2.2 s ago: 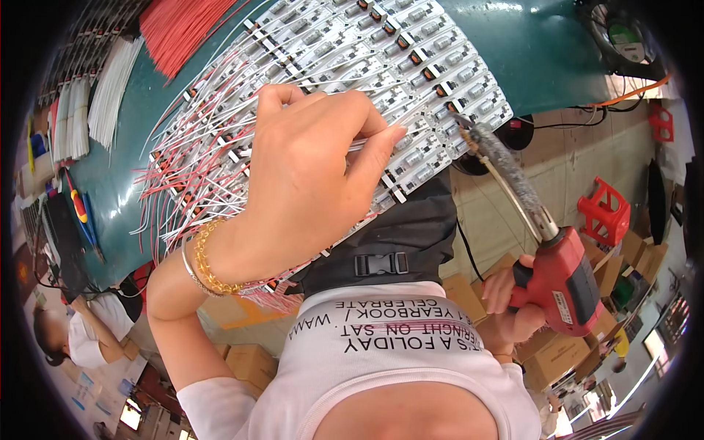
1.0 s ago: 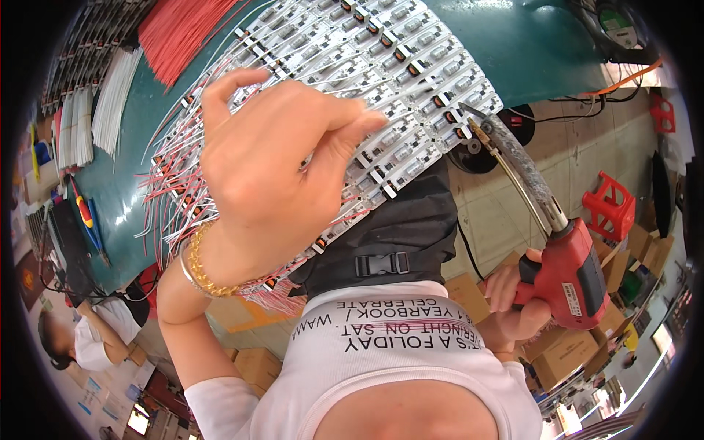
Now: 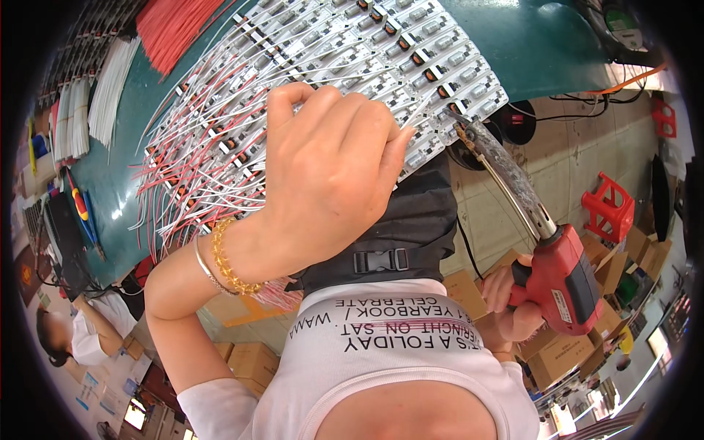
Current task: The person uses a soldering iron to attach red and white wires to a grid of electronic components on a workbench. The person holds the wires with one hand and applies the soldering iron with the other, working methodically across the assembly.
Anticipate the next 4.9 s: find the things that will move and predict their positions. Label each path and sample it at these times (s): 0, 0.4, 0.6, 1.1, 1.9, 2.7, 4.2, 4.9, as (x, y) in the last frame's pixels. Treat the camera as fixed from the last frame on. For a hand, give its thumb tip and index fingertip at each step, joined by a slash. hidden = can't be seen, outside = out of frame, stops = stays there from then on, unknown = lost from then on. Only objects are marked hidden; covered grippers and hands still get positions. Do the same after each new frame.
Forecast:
red soldering gun: (556, 251) (567, 252) (558, 262) (543, 263) (583, 208) (584, 173) (514, 53) (524, 76)
small bunch of white wires: (409, 123) (425, 135) (426, 137) (427, 141) hidden hidden hidden hidden
small bunch of red wires: hidden hidden hidden hidden hidden outside (263, 17) (269, 24)
left hand: (397, 130)/(386, 143) (392, 140)/(389, 150) (407, 150)/(398, 164) (405, 152)/(395, 166) (106, 80)/(107, 85) outside (283, 5)/(264, 20) (288, 10)/(271, 21)
right hand: (534, 338)/(524, 252) (545, 322)/(530, 245) (540, 327)/(529, 253) (524, 328)/(516, 258) (566, 278)/(548, 204) (562, 240)/(544, 173) (514, 148)/(495, 105) (530, 174)/(500, 112)

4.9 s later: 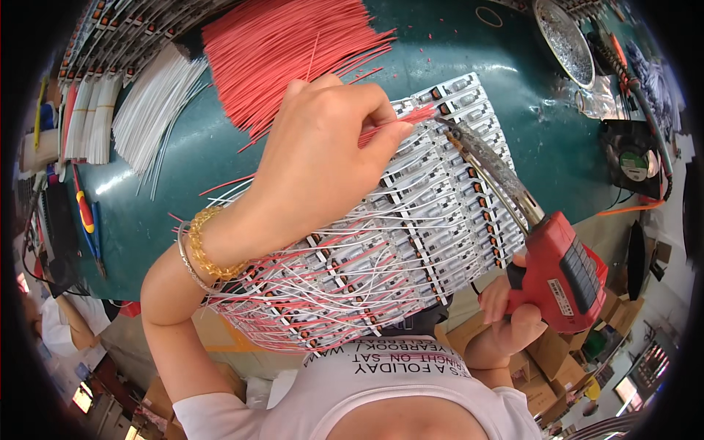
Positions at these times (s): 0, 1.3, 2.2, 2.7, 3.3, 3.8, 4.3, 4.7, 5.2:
red soldering gun: (548, 240) (549, 245) (551, 256) (536, 247) (553, 260) (537, 260) (547, 267) (557, 272) (546, 277)
small bunch of red wires: (374, 132) (372, 130) (384, 154) (388, 154) (386, 150) (389, 160) (394, 161) (408, 122) (405, 184)
left hand: (398, 128)/(374, 126) (397, 131)/(374, 127) (410, 151)/(390, 154) (410, 152)/(390, 155) (416, 151)/(392, 150) (413, 159)/(394, 156) (412, 160)/(397, 158) (413, 142)/(400, 138) (423, 182)/(408, 190)
right hand: (534, 316)/(521, 249) (522, 320)/(519, 260) (537, 329)/(522, 258) (522, 316)/(509, 266) (535, 332)/(523, 262) (523, 327)/(511, 274) (529, 335)/(517, 268) (538, 339)/(523, 272) (528, 343)/(517, 281)

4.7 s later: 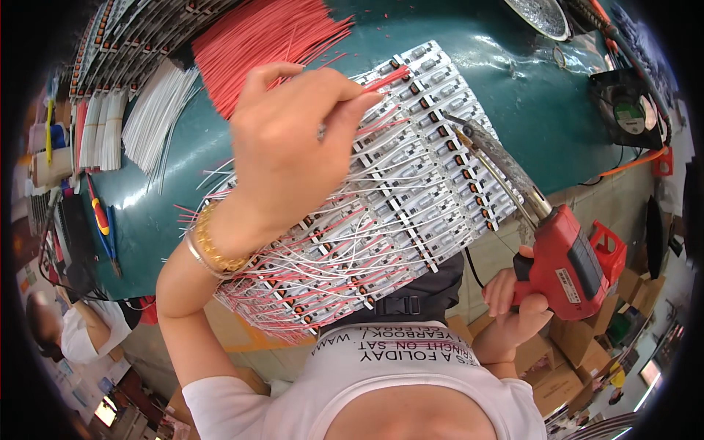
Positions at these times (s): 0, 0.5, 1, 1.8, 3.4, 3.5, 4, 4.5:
red soldering gun: (557, 231) (546, 239) (551, 243) (543, 239) (558, 262) (555, 263) (545, 264) (565, 295)
small bunch of red wires: (363, 90) (377, 151) (387, 147) (383, 144) (396, 166) (397, 166) (411, 163) (418, 151)
left hand: (371, 108)/(359, 106) (394, 148)/(378, 156) (394, 144)/(381, 155) (397, 137)/(382, 146) (404, 162)/(396, 165) (404, 164)/(395, 167) (405, 166)/(397, 170) (408, 166)/(401, 162)
right hand: (542, 305)/(523, 237) (532, 312)/(518, 248) (530, 313)/(520, 254) (528, 317)/(514, 245) (538, 332)/(525, 264) (537, 332)/(523, 265) (525, 332)/(517, 274) (527, 348)/(537, 274)

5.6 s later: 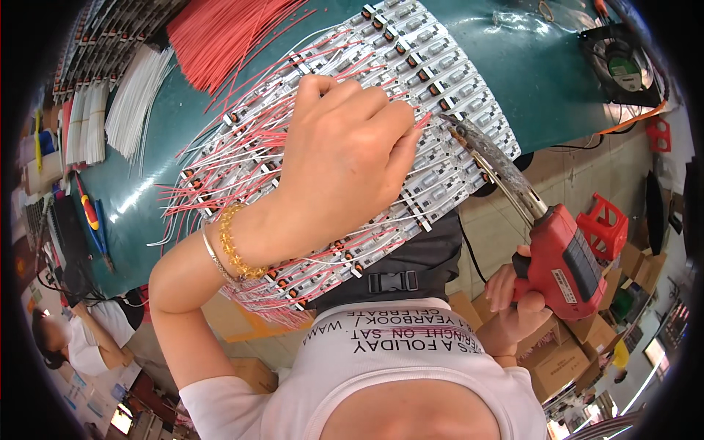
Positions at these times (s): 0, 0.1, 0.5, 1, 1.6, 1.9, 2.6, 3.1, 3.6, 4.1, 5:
red soldering gun: (552, 231) (554, 230) (563, 245) (549, 244) (554, 247) (560, 254) (556, 260) (551, 269) (549, 270) (541, 267) (558, 280)
small bunch of red wires: (409, 130) (410, 130) (413, 144) (419, 134) (419, 135) (425, 152) (429, 154) (442, 169) (441, 165) (444, 167) (449, 171)
left hand: (406, 131)/(391, 144) (404, 132)/(393, 141) (413, 149)/(405, 147) (415, 139)/(406, 146) (411, 139)/(407, 147) (415, 153)/(408, 155) (417, 157)/(411, 158) (429, 170)/(425, 171) (429, 169)/(424, 170) unknown
right hand: (537, 308)/(523, 236) (539, 309)/(524, 234) (545, 317)/(531, 241) (533, 318)/(518, 256) (537, 319)/(525, 246) (543, 321)/(529, 249) (540, 330)/(530, 256) (541, 333)/(529, 264) (533, 332)/(524, 267) (530, 328)/(525, 269) (544, 339)/(532, 271)

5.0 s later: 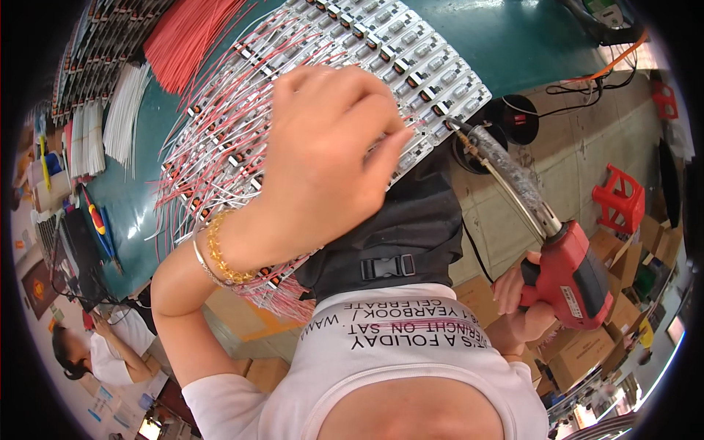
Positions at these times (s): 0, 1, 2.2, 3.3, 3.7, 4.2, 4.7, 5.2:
red soldering gun: (563, 246) (563, 239) (566, 232) (548, 252) (561, 240) (578, 214) (592, 206) (604, 194)
left hand: (391, 132)/(386, 133) (399, 136)/(395, 136) (339, 79)/(343, 67) (403, 151)/(403, 153) (396, 134)/(384, 124) (315, 39)/(267, 4) (330, 24)/outside (335, 18)/(287, 13)
right hand: (551, 320)/(534, 239) (543, 311)/(528, 232) (547, 299)/(534, 231) (531, 315)/(518, 244) (544, 305)/(527, 234) (563, 277)/(543, 214) (577, 260)/(559, 207) (590, 243)/(568, 188)

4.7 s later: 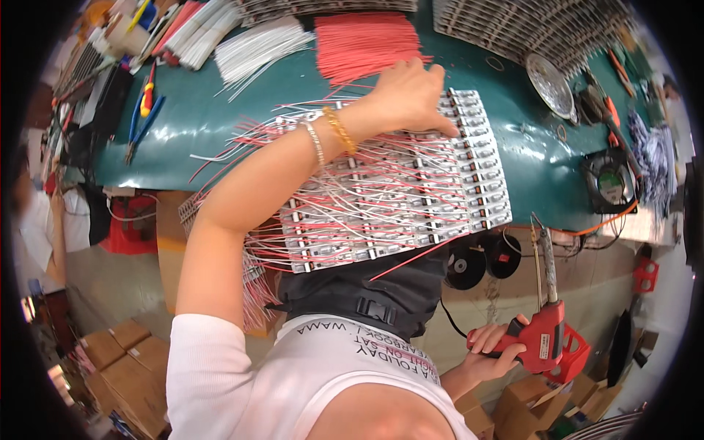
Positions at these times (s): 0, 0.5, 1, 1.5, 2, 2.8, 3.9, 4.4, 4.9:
red soldering gun: (548, 317) (558, 311) (561, 311) (573, 289) (578, 281) (565, 276) (520, 249) (510, 231) (511, 233)
circuit board panel with soldered wires: (391, 181) (391, 179) (392, 129) (144, 282) (218, 247) stops
bare circuit board panel: hidden hidden hidden hidden hidden outside (473, 165) (472, 160) (472, 157)
small bunch of red wires: hidden hidden hidden hidden hidden hidden hidden (372, 44) (373, 18)
left hand: (448, 126)/(430, 83) (455, 125)/(425, 94) (412, 42)/(395, 31) (103, 258)/(107, 247) (179, 235)/(180, 233) outside (397, 203)/(385, 206) (395, 66)/(387, 62) (378, 16)/(370, 14)
right hand: (527, 350)/(524, 313) (539, 339)/(533, 303) (542, 338)/(539, 304) (554, 315)/(548, 278) (554, 310)/(550, 274) (534, 296)/(552, 276) (478, 252)/(496, 242) (484, 227)/(500, 227) (486, 225)/(486, 221)

